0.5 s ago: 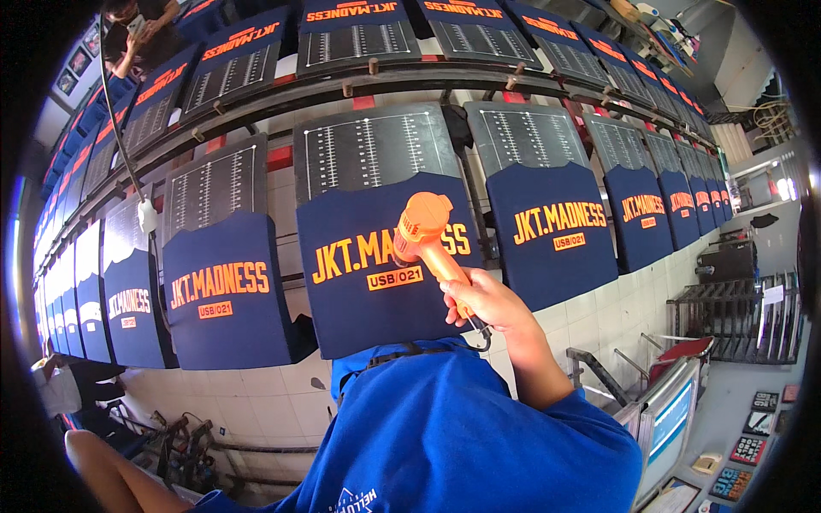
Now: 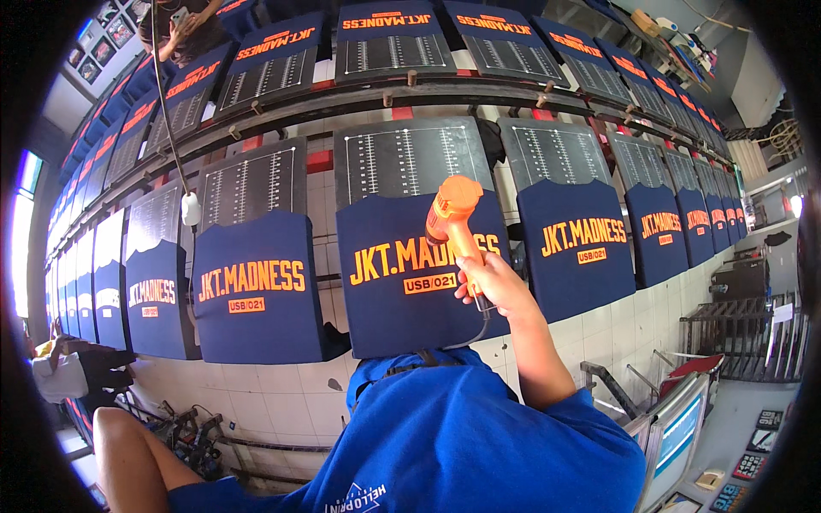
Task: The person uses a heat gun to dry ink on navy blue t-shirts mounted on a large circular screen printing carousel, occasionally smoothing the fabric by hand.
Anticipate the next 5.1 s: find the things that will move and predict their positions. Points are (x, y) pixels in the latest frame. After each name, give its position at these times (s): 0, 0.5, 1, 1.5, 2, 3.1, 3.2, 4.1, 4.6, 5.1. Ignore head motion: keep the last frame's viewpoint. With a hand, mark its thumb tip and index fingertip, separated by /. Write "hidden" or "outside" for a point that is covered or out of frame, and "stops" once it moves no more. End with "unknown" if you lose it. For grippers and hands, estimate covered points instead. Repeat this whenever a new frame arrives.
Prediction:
orange heat gun: (455, 217) (446, 237) (434, 217) (431, 246) (410, 221) (384, 224) (375, 226) (371, 255) (347, 259) (355, 228)
right hand: (462, 258)/(461, 267) (457, 282)/(457, 292) (443, 263)/(444, 270) (446, 292)/(450, 299) (423, 268)/(425, 274) (398, 272)/(402, 274) (393, 272)/(398, 276) (393, 302)/(401, 307) (371, 307)/(383, 311) (372, 277)/(379, 280)

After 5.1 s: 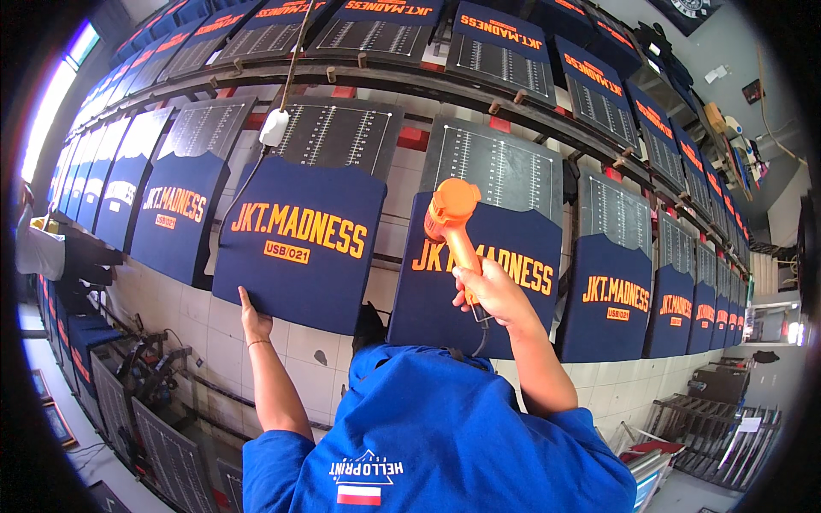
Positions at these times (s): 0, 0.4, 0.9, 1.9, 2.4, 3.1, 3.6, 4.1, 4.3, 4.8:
orange heat gun: (452, 218) (440, 249) (494, 273) (513, 281) (528, 285) (546, 289) (494, 279) (324, 210) (324, 197) (368, 217)
power cord with white socket: (275, 127) (275, 127) (275, 127) (275, 127) (275, 127) (275, 127) (277, 122) (111, 193) (70, 202) (90, 193)
left hand: (240, 288)/(255, 282) (238, 288)/(254, 282) (240, 290)/(257, 284) (266, 295)/(277, 296) (265, 294)/(275, 296) (270, 298)/(252, 305) (242, 209)/(232, 200) (133, 260)/(138, 262) (92, 257)/(94, 254) (110, 246)/(113, 251)
right hand: (455, 271)/(456, 276) (453, 304)/(455, 310) (499, 322)/(500, 328) (522, 331)/(520, 332) (533, 333)/(529, 335) (550, 337)/(545, 338) (489, 335)/(487, 325) (308, 266)/(313, 261) (310, 251)/(314, 254) (343, 262)/(347, 271)

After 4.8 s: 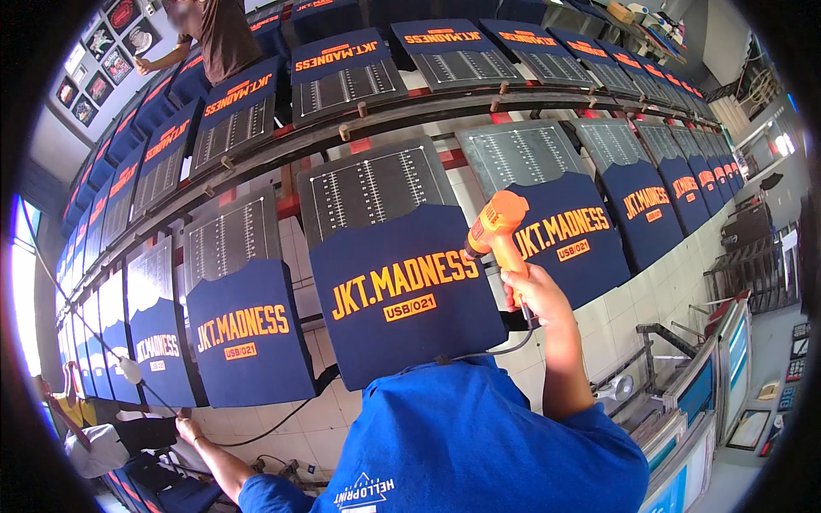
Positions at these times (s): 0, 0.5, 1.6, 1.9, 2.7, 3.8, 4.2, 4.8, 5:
orange heat gun: (498, 230) (480, 230) (471, 244) (457, 230) (448, 259) (432, 264) (408, 249) (418, 267) (403, 272)
power cord with white socket: (130, 369) (145, 363) (168, 371) (160, 366) (151, 347) (162, 334) (158, 333) (165, 331) (167, 328)
left hand: (176, 413)/(180, 417) (187, 407)/(185, 412) (211, 415)/(211, 417) (210, 419)/(214, 421) (197, 407)/(196, 409) (204, 391)/(202, 394) (207, 386)/(201, 393) stops
right hand: (500, 275)/(502, 281) (488, 278)/(490, 281) (483, 296)/(485, 295) (470, 280)/(473, 281) (465, 311)/(469, 311) (445, 317)/(449, 314) (423, 302)/(428, 299) (434, 320)/(441, 316) (425, 324)/(432, 322)

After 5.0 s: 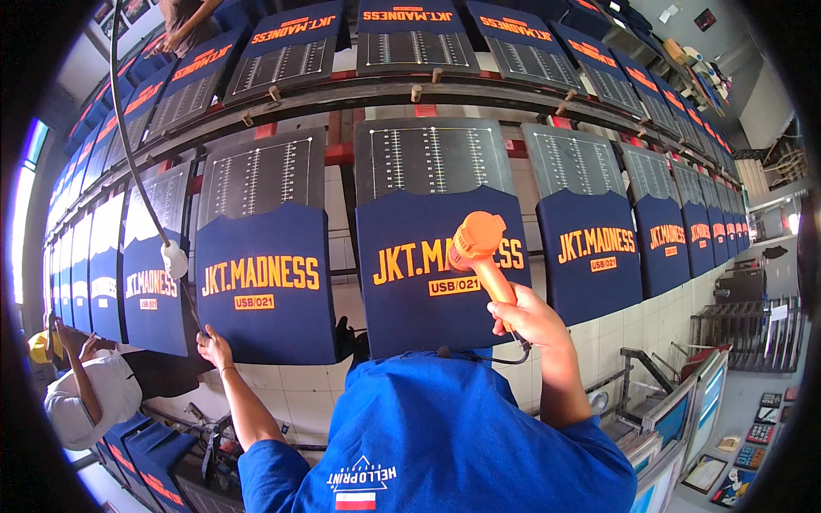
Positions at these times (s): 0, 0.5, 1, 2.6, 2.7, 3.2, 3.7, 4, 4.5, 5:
orange heat gun: (477, 250) (475, 219) (458, 242) (426, 226) (413, 227) (396, 233) (409, 256) (381, 262) (385, 227) (412, 260)
right hand: (491, 306)/(493, 305) (484, 273)/(485, 273) (473, 296)/(474, 294) (440, 282)/(442, 277) (432, 281)/(432, 278) (419, 287)/(422, 286) (432, 311)/(439, 309) (410, 314)/(419, 313) (402, 285)/(408, 281) (434, 316)/(440, 317)

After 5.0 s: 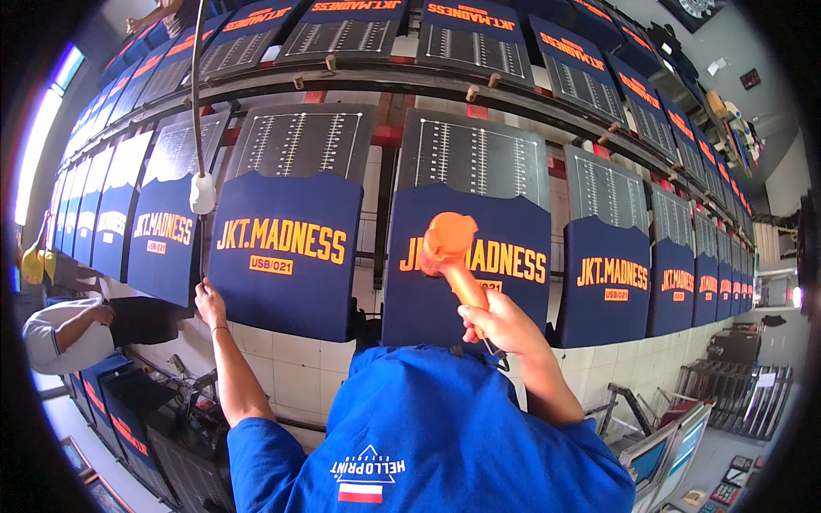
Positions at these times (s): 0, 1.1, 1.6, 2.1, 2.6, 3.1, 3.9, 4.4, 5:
orange heat gun: (449, 251) (498, 272) (524, 272) (538, 278) (530, 288) (502, 277) (317, 253) (271, 228) (333, 221)
power cord with white socket: (203, 192) (234, 160) (234, 160) (234, 160) (234, 160) (234, 160) (172, 195) (48, 245) (142, 220)
left hand: (207, 278)/(202, 282) (406, 294)/(394, 268) (435, 260)/(420, 233) (429, 289)/(410, 262) (427, 291)/(405, 266) (385, 293)/(365, 271) (168, 262)/(169, 269) (68, 284)/(67, 282) (137, 277)/(140, 279)
right hand: (461, 310)/(465, 313) (512, 326)/(512, 326) (528, 327)/(527, 325) (537, 333)/(535, 330) (536, 339)/(533, 338) (515, 323)/(502, 315) (314, 301)/(317, 286) (260, 285)/(278, 271) (315, 257)/(326, 257)

